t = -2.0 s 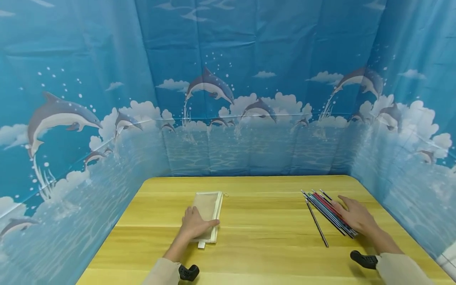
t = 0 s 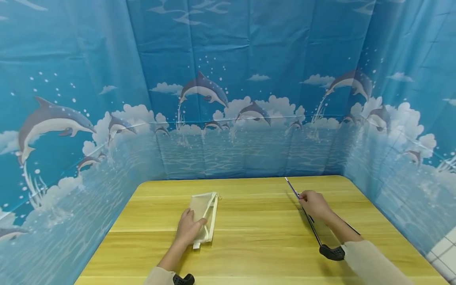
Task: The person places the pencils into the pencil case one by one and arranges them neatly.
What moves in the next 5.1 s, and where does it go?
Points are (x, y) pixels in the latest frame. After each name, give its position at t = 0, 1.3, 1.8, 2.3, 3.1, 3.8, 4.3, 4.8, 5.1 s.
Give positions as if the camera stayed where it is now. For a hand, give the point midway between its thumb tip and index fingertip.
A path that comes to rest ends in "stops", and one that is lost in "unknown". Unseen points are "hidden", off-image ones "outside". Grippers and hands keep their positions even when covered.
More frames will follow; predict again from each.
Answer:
dark blue pencil: (300, 199) (238, 217) (222, 222) (214, 218) (208, 220) (206, 218) stops
right hand: (306, 200) (244, 216) (228, 221) (221, 217) (215, 215) (215, 213) (222, 212) (237, 209) (247, 207)

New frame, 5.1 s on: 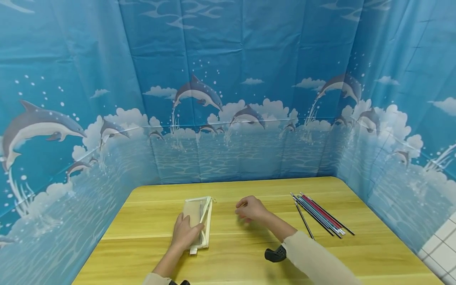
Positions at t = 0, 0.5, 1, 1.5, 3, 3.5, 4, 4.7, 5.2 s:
black striped pencil: (333, 217) (333, 217) (333, 217) (333, 217) (333, 217) (332, 216) (327, 208) (303, 203) (296, 208)
right hand: (243, 210) (261, 208) (279, 206) (297, 204) (335, 212) (336, 211) (330, 207) (309, 201) (301, 203)

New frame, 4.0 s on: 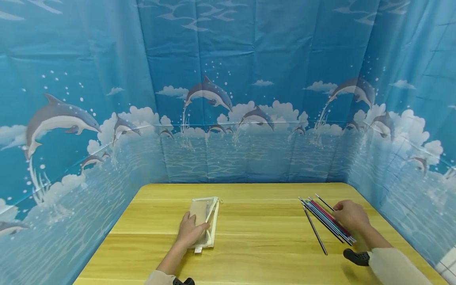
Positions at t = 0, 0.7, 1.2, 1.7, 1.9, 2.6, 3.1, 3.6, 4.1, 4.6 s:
black striped pencil: (337, 213) (312, 206) (305, 211) (293, 211) (288, 212) (272, 217) (260, 219) (254, 220) (249, 221) (241, 222)
right hand: (340, 212) (318, 206) (310, 207) (298, 208) (294, 209) (277, 215) (265, 216) (259, 216) (254, 217) (246, 218)

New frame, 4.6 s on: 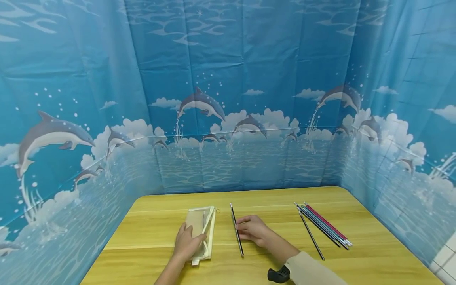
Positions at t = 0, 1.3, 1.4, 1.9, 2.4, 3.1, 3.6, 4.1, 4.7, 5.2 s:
black striped pencil: (237, 230) (221, 235) (221, 235) (215, 235) (212, 233) (200, 231) stops
right hand: (243, 225) (227, 230) (227, 229) (222, 229) (219, 228) (208, 225) (209, 225) (212, 222) (223, 217) (234, 212)

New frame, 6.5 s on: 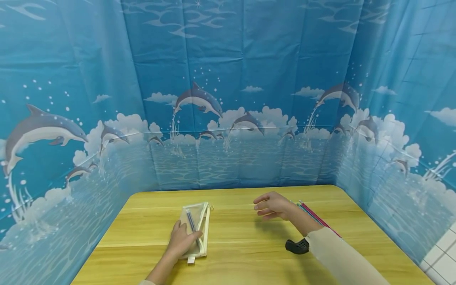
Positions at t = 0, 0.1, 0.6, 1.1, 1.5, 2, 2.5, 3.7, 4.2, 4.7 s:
red striped pencil: (321, 220) (321, 220) (321, 220) (321, 220) (321, 220) (321, 220) (321, 220) (323, 219) (321, 208) (309, 200)
right hand: (262, 205) (264, 205) (277, 202) (300, 202) (316, 203) (329, 214) (327, 216) (329, 216) (326, 206) (313, 199)

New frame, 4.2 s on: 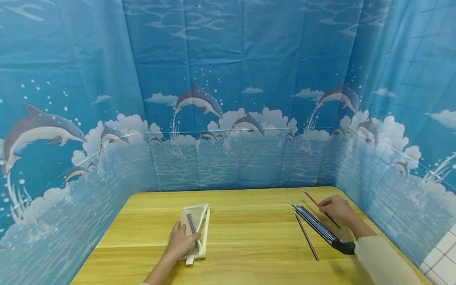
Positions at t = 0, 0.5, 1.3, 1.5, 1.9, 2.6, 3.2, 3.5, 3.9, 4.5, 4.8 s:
red striped pencil: (321, 209) (309, 201) (281, 207) (275, 209) (267, 212) (256, 224) (242, 228) (235, 227) (227, 229) (212, 235) (207, 235)
right hand: (326, 207) (313, 201) (286, 206) (281, 208) (272, 211) (263, 222) (248, 225) (241, 225) (233, 227) (217, 229) (211, 227)

